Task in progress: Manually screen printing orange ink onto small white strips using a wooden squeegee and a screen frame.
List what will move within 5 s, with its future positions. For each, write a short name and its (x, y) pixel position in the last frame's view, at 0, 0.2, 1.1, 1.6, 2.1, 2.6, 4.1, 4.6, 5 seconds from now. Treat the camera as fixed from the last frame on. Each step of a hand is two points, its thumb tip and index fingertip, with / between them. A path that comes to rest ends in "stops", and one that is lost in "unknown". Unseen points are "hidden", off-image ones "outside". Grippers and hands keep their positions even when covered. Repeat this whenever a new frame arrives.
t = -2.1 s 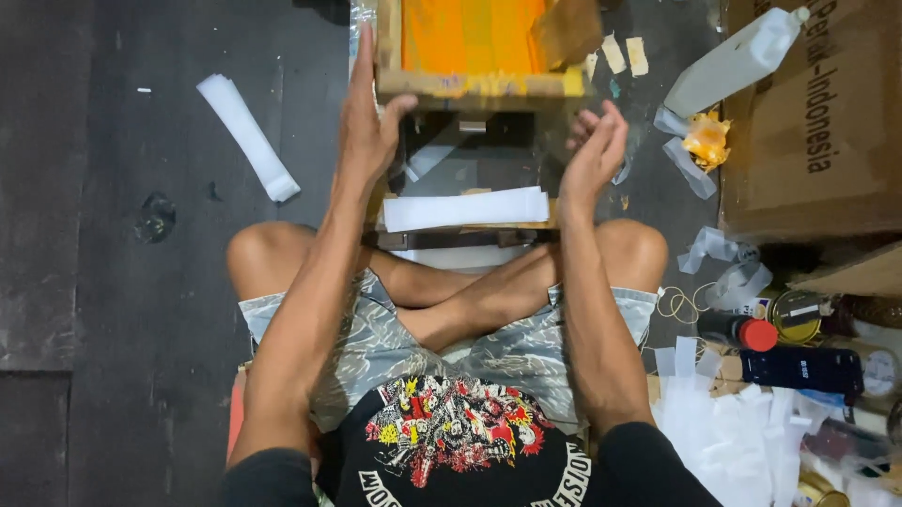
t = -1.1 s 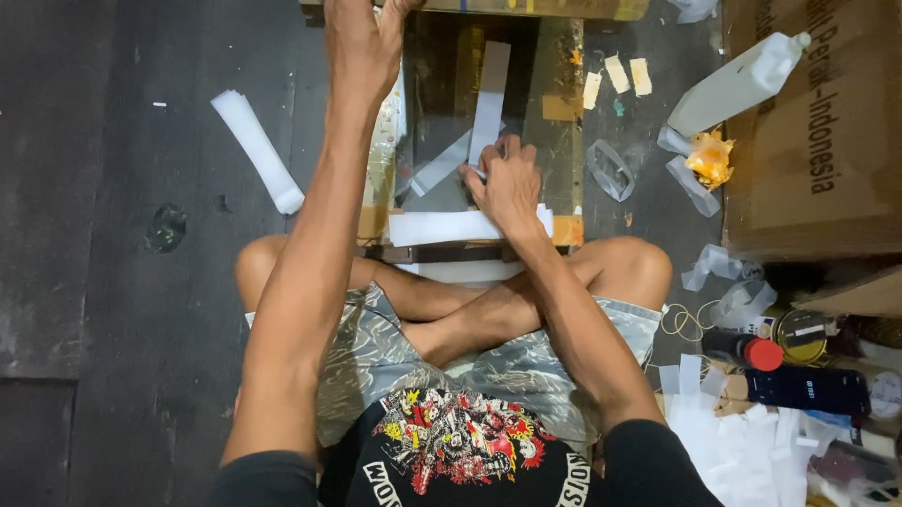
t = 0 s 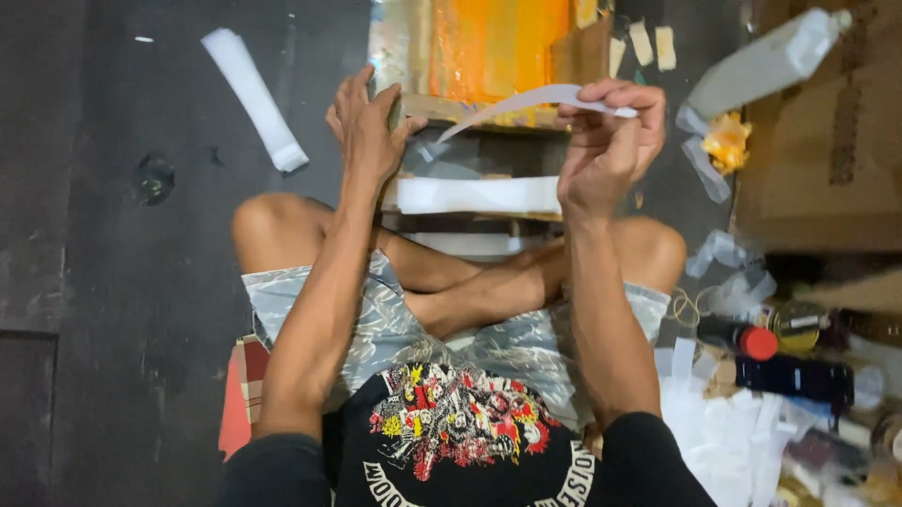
wooden screen frame with orange ink: (496, 39) outside outside outside outside outside (508, 16) outside outside
translucent white strip: (528, 97) (450, 46) (255, 73) (261, 74) (262, 75) (262, 75) hidden hidden hidden
translucent white strip: hidden hidden hidden hidden hidden hidden (543, 143) (516, 62) (513, 46)
left hand: (418, 119)/(394, 84) (329, 82)/(342, 112) (266, 101)/(257, 95) (270, 99)/(261, 90) (249, 76)/(235, 65) (480, 144)/(484, 126) (426, 102)/(421, 70) outside outside
right hand: (610, 109)/(617, 102) (505, 81)/(498, 65) (291, 108)/(297, 113) (290, 108)/(296, 113) (296, 88)/(301, 95) (522, 123)/(516, 113) (605, 158)/(599, 139) (532, 121)/(543, 97) (499, 134)/(502, 115)

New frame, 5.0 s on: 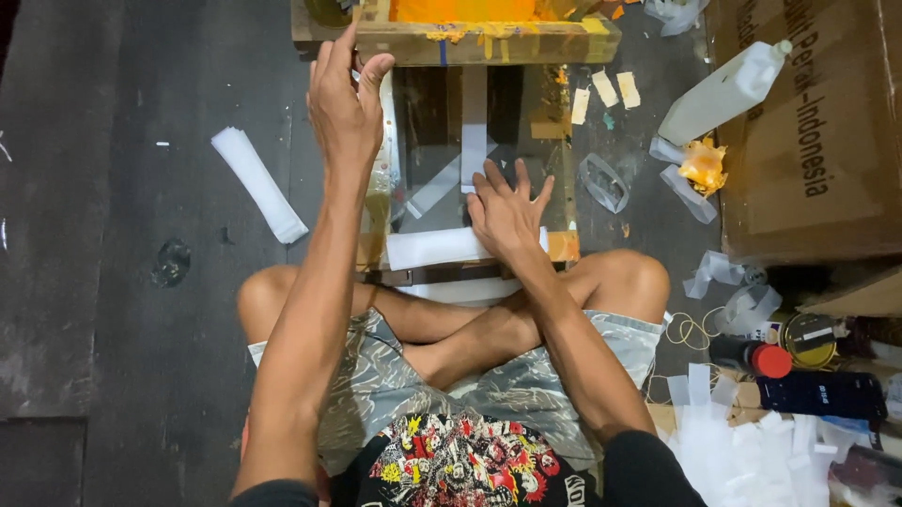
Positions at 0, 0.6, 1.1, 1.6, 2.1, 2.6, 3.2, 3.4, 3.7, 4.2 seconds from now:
wooden screen frame with orange ink: (476, 20) (472, 16) (472, 17) (474, 52) (477, 72) stops
wooden squeegee: (548, 105) (548, 105) (548, 105) (548, 105) (548, 105) (525, 106) (468, 73) (469, 82) (474, 128) (478, 117)
translucent white strip: (474, 127) (469, 121) (470, 122) (472, 146) hidden hidden hidden hidden hidden hidden
left hand: (395, 57)/(359, 22) (391, 51)/(356, 17) (390, 51)/(360, 19) (400, 118)/(372, 93) (417, 181)/(392, 159) (434, 100)/(398, 81) (438, 87)/(435, 55) (438, 89)/(440, 72) (446, 135)/(443, 120) (442, 126)/(452, 109)
right hand: (472, 201)/(475, 184) (473, 199)/(472, 183) (473, 197)/(471, 183) (502, 206)/(488, 194) (518, 193)/(499, 183) (520, 123)/(532, 122) (472, 85)/(472, 64) (475, 94)/(475, 77) (482, 138)/(478, 122) (483, 123)/(473, 111)

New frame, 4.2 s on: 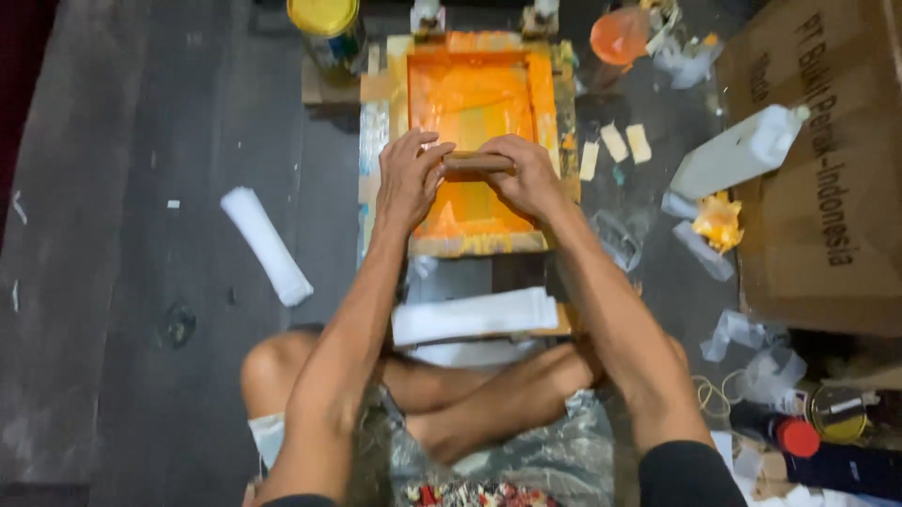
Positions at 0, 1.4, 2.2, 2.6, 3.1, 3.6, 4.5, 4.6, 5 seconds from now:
wooden squeegee: (478, 163) (473, 115) (474, 183) (472, 158) (470, 155) (471, 166) (477, 183) (478, 184) (471, 131)
left hand: (442, 171)/(452, 154) (438, 127)/(448, 112) (438, 192)/(445, 180) (439, 163)/(447, 147) (436, 160)/(443, 149) (439, 175)/(443, 156) (445, 193)/(446, 178) (446, 190)/(447, 177) (437, 135)/(446, 123)
right hand: (483, 170)/(473, 160) (494, 124)/(491, 107) (482, 187)/(486, 175) (502, 160)/(486, 146) (489, 155)/(482, 149) (499, 171)/(493, 152) (502, 191)/(495, 175) (504, 182)/(493, 177) (502, 135)/(486, 128)

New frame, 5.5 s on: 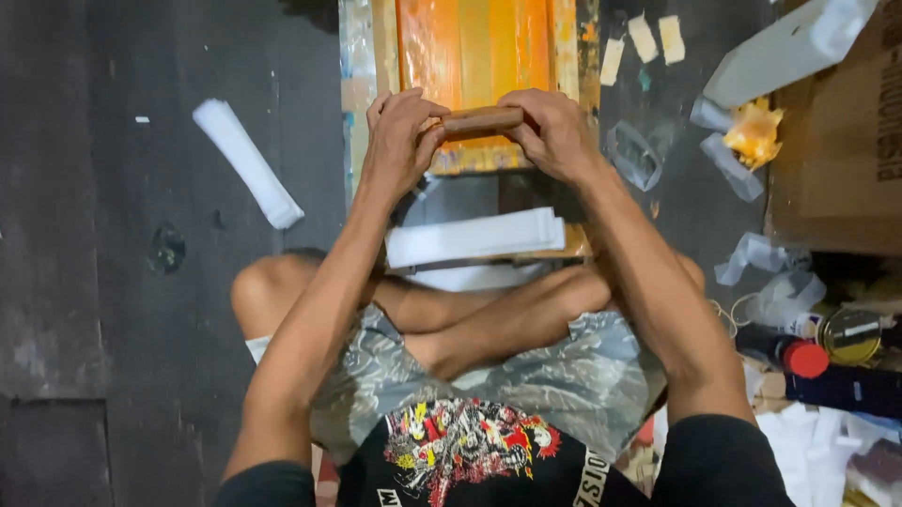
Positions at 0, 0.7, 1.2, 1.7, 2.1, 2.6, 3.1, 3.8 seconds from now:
wooden screen frame with orange ink: (475, 62) (475, 62) (475, 62) (475, 62) (475, 62) (475, 62) (475, 62) (467, 83)
wooden squeegee: (481, 121) (477, 47) (473, 100) (474, 66) (474, 62) (479, 133) (562, 86) (568, 84)
left hand: (443, 123)/(450, 111) (437, 53)/(444, 36) (432, 112)/(436, 90) (438, 72)/(445, 54) (436, 63)/(436, 56) (433, 149)/(440, 138) (422, 121)/(394, 78) (415, 173)/(374, 116)
right hand: (504, 112)/(494, 108) (510, 53)/(501, 28) (504, 100)/(497, 84) (507, 63)/(494, 61) (501, 65)/(499, 53) (512, 148)/(502, 128) (567, 101)/(565, 132) (576, 129)/(593, 112)

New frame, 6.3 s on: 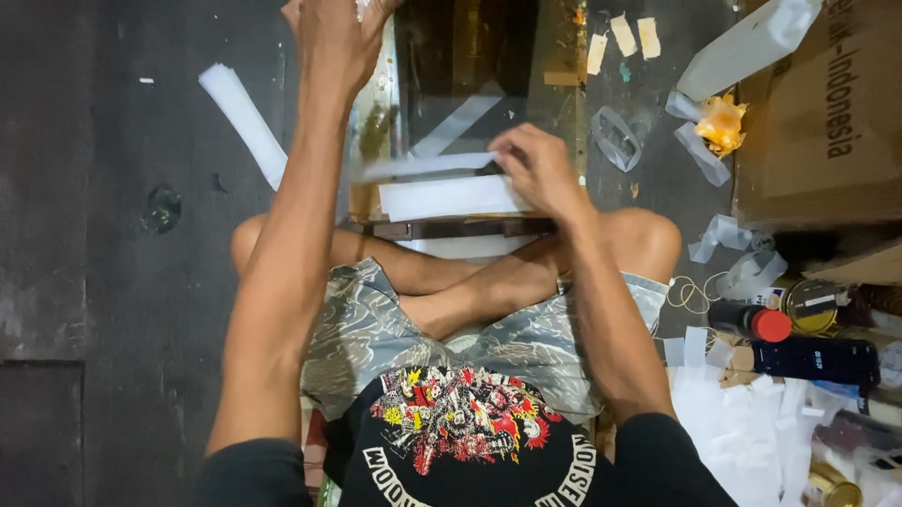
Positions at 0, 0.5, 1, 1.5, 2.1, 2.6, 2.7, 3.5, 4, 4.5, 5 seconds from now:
wooden screen frame with orange ink: hidden (479, 53) (466, 7) stops
translucent white strip: (427, 165) (507, 145) (406, 100) (211, 92) (222, 83) (277, 116) (279, 119) (282, 123) (255, 116) (255, 116) hidden
left hand: outside (422, 134)/(387, 91) (326, 98)/(341, 100) (215, 96)/(215, 89) (233, 126)/(227, 104) (280, 145)/(264, 142) (271, 137)/(256, 142) (264, 120)/(252, 119) (264, 74)/(251, 50) (432, 198)/(436, 164) (441, 192)/(444, 159)
right hand: (504, 159)/(494, 151) (565, 143)/(557, 137) (394, 72)/(390, 29) (240, 87)/(237, 74) (246, 96)/(255, 74) (292, 121)/(294, 106) (292, 123)/(292, 109) (290, 135)/(288, 129) (336, 93)/(329, 75) (486, 199)/(493, 159) (490, 198)/(496, 162)

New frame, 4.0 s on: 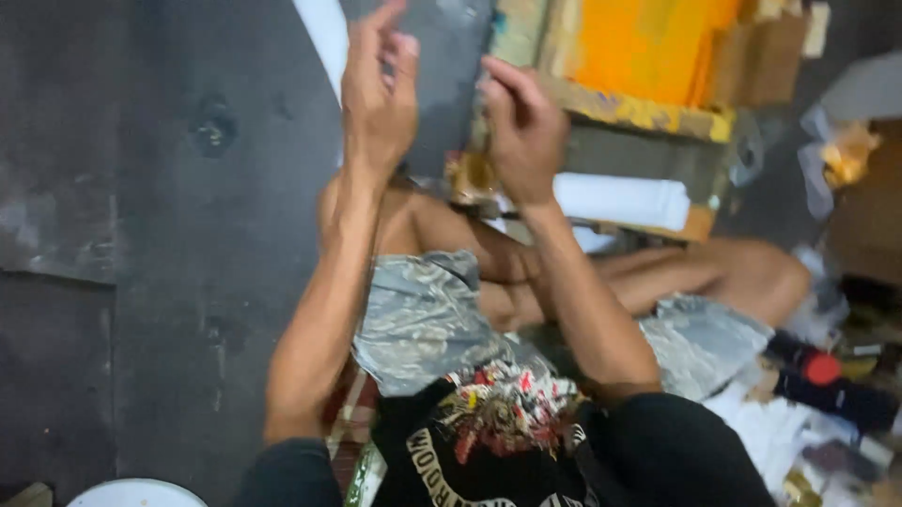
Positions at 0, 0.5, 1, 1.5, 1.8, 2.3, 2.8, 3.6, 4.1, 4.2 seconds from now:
wooden screen frame with orange ink: (645, 49) (645, 49) (645, 49) (645, 49) (645, 49) (630, 80) (675, 6) outside outside outside
translucent white strip: hidden (577, 200) (577, 200) (573, 194) (570, 181) (639, 152) (618, 155) (616, 56) (618, 45) (618, 47)
left hand: (417, 54)/(409, 19) (546, 217)/(563, 184) (567, 222)/(586, 190) (562, 195)/(565, 178) (567, 179)/(560, 171) (552, 127)/(550, 109) (571, 89)/(553, 38) outside outside outside
right hand: (494, 94)/(492, 71) (605, 234)/(628, 194) (611, 235)/(631, 198) (612, 207)/(619, 184) (612, 199)/(622, 186) (698, 207)/(700, 189) (693, 194)/(680, 181) (592, 167)/(604, 140) (583, 156)/(601, 124) (583, 157)/(601, 124)

